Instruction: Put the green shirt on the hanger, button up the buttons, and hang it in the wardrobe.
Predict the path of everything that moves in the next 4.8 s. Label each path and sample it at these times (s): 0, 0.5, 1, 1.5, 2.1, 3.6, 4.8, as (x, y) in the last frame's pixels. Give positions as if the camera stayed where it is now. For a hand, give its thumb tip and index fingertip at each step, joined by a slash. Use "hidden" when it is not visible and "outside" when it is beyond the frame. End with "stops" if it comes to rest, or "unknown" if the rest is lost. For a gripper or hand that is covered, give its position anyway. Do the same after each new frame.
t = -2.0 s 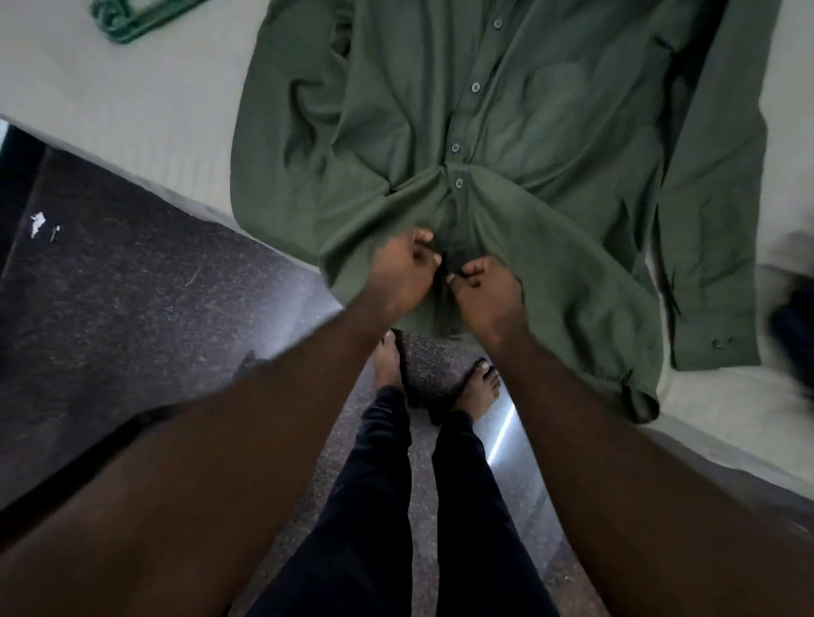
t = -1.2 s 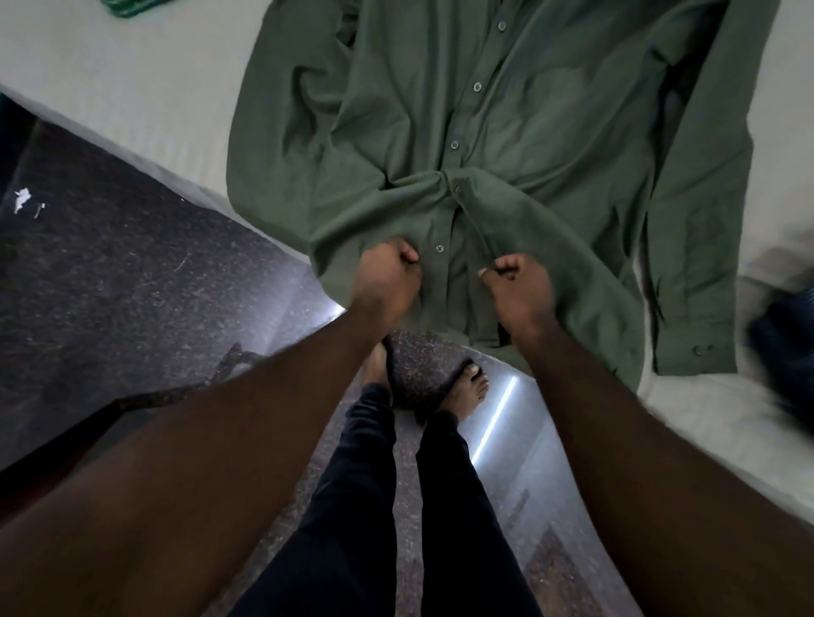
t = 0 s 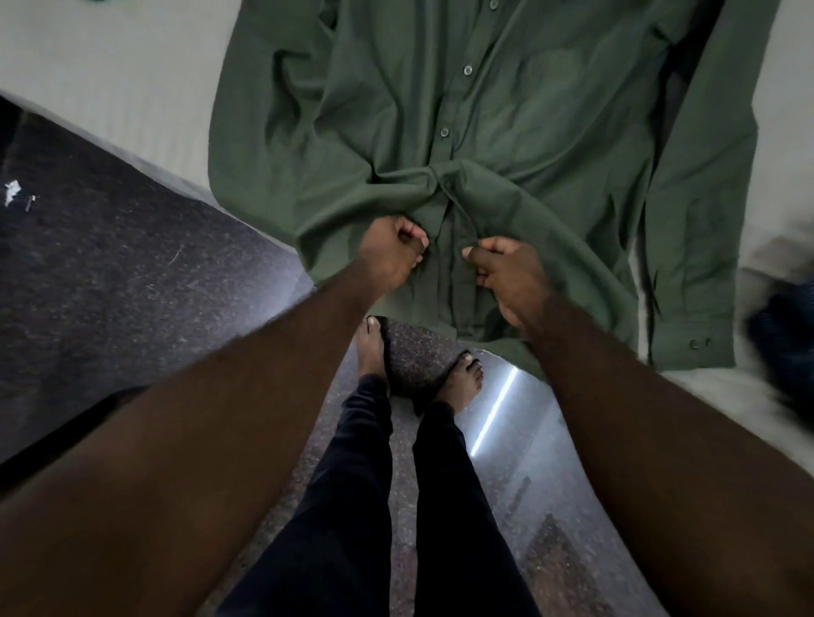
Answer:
green button-up shirt: (473, 104) (469, 108) (467, 105) (468, 108) (468, 111) (485, 127) (513, 104)
left hand: (419, 239)/(421, 240) (422, 246)/(422, 243) (422, 247)/(424, 243) (425, 244)/(428, 247) (423, 241)/(418, 242) (307, 276)/(282, 257) (103, 188)/(71, 217)
right hand: (462, 255)/(463, 253) (431, 245)/(433, 252) (431, 249)/(431, 247) (433, 251)/(434, 252) (432, 251)/(434, 251) (620, 335)/(619, 344) outside

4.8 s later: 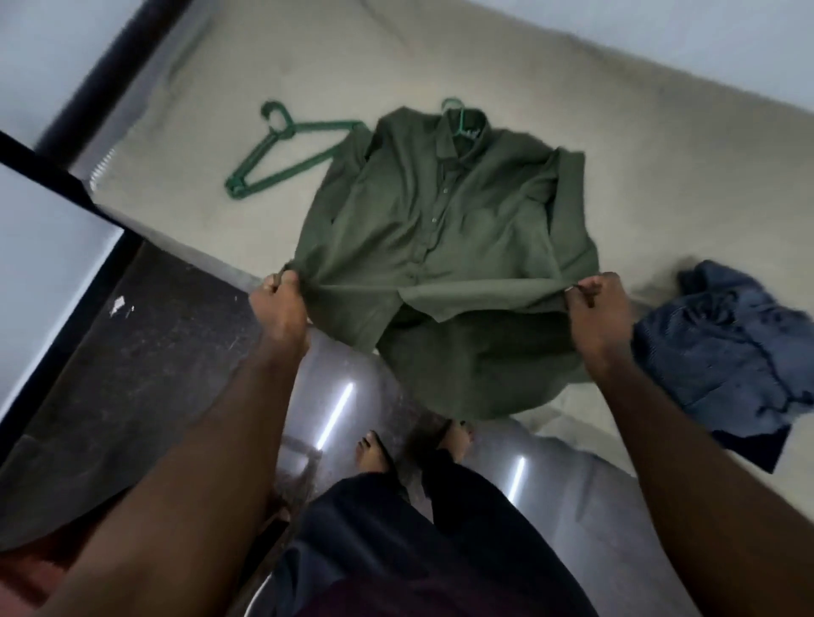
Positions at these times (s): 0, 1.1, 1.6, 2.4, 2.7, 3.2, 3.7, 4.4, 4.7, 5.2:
green button-up shirt: (439, 248) (447, 233) (457, 237) (451, 239) (432, 228) (440, 199) (434, 273) (429, 255) (429, 255) (425, 273)
left hand: (297, 281)/(293, 290) (208, 215)/(212, 216) (322, 199)/(321, 181) (380, 213)/(378, 217) (507, 295)/(475, 251) (374, 263)/(372, 260) (350, 374)/(352, 364) (407, 273)/(402, 278) (419, 200)/(422, 201) (431, 209)/(436, 188)
right hand: (572, 291)/(577, 291) (709, 213)/(698, 184) (666, 219)/(656, 201) (687, 143)/(681, 128) (516, 154)/(505, 143) (683, 102)/(688, 77) (576, 399)/(568, 401) (462, 248)/(461, 257) (451, 188)/(452, 198) (454, 158)/(456, 146)

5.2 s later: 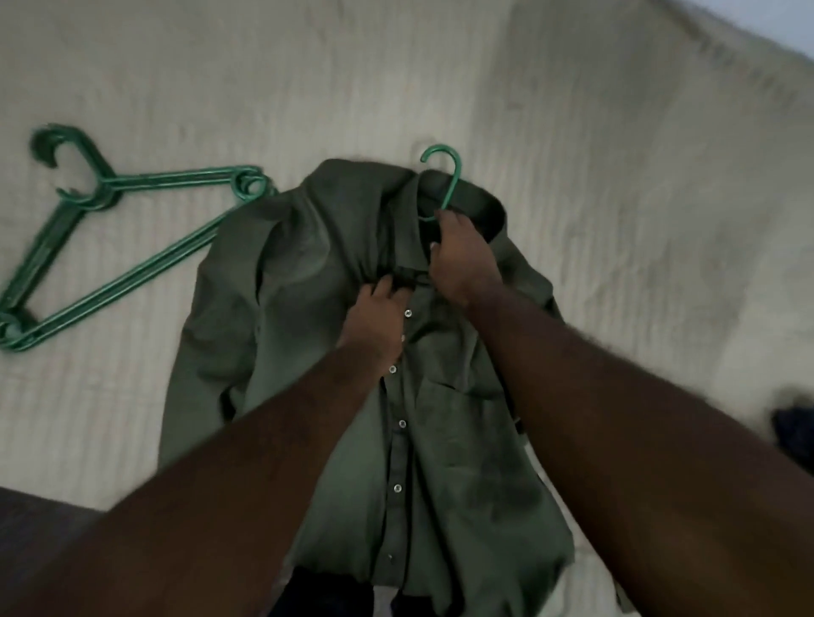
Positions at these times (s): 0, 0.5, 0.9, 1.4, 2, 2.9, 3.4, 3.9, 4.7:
green button-up shirt: (394, 394) (380, 404) (432, 477) outside outside outside outside outside outside
green plastic hanger: (443, 210) (457, 249) (595, 407) outside hidden hidden hidden hidden hidden
left hand: (401, 330)/(407, 284) (376, 351)/(391, 318) (437, 411)/(418, 411) outside unknown
right hand: (439, 247)/(440, 214) (456, 278)/(441, 255) (585, 434)/(554, 391) outside unknown

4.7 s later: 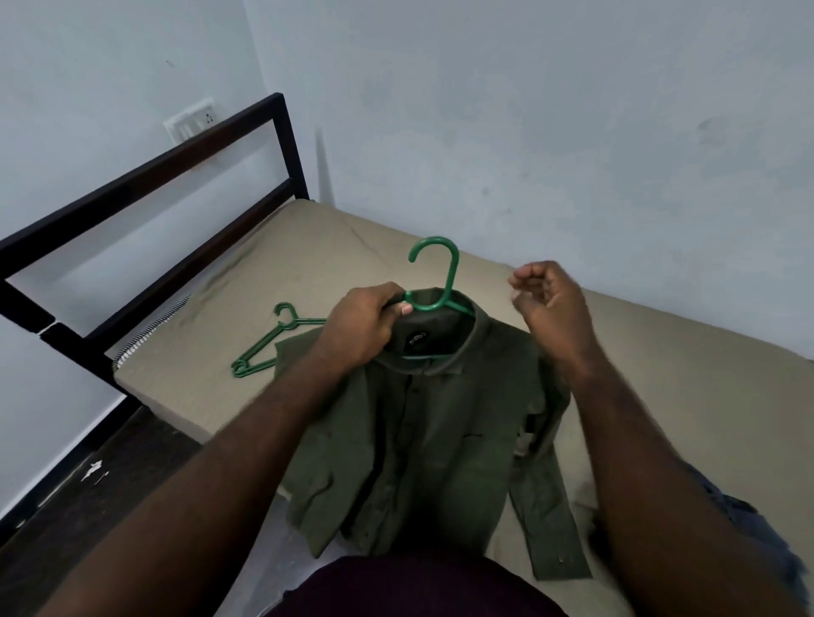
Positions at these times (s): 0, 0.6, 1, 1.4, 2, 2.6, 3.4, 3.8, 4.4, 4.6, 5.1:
green button-up shirt: (426, 439) (407, 397) (404, 389) (408, 385) (370, 197) (375, 142) (426, 207) (407, 195) (384, 147) (369, 167) (364, 190)
green plastic hanger: (435, 303) (363, 223) (376, 206) (379, 195) outside outside outside outside outside outside outside
left hand: (407, 304)/(404, 308) (332, 224)/(336, 222) (340, 206)/(341, 206) (337, 210)/(339, 216) outside (139, 33)/(161, 29) (258, 114)/(266, 124) (226, 85)/(229, 69) outside outside outside
right hand: (511, 293)/(512, 278) (502, 263)/(507, 280) (486, 241)/(481, 219) (465, 217)/(453, 218) outside outside outside outside outside outside (486, 23)/outside

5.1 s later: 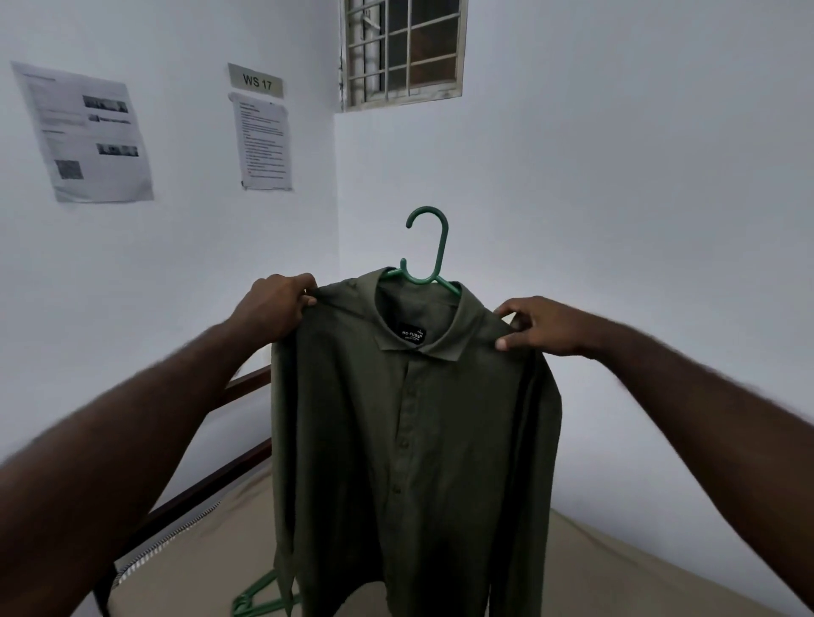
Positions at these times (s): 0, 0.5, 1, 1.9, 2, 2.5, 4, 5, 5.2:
green button-up shirt: (410, 445) (395, 449) (390, 429) (402, 591) outside outside hidden hidden hidden
green plastic hanger: (426, 279) (401, 279) (396, 256) (402, 506) outside outside hidden hidden hidden
left hand: (308, 295)/(310, 292) (286, 298)/(288, 294) (286, 290)/(292, 286) (286, 535)/(297, 523) outside outside unknown
right hand: (503, 345)/(494, 330) (489, 323)/(471, 327) (482, 297)/(479, 294) (484, 561)/(483, 550) outside outside unknown

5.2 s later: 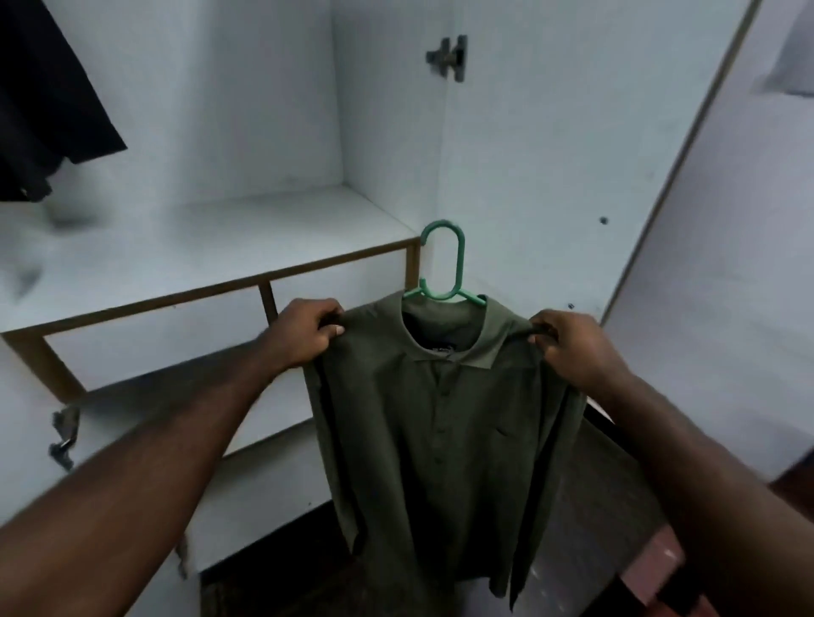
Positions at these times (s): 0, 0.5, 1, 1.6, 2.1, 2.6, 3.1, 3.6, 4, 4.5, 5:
green button-up shirt: (439, 445) (348, 285) (299, 223) (204, 86) outside outside outside outside outside outside outside
green plastic hanger: (445, 294) (353, 128) (276, 56) outside outside outside outside outside outside outside outside
left hand: (341, 329)/(344, 324) (257, 159)/(244, 168) (197, 83)/(168, 101) outside outside outside outside outside outside outside outside
right hand: (539, 342)/(531, 337) (430, 178)/(427, 175) (349, 102)/(343, 95) outside outside outside outside outside outside outside outside

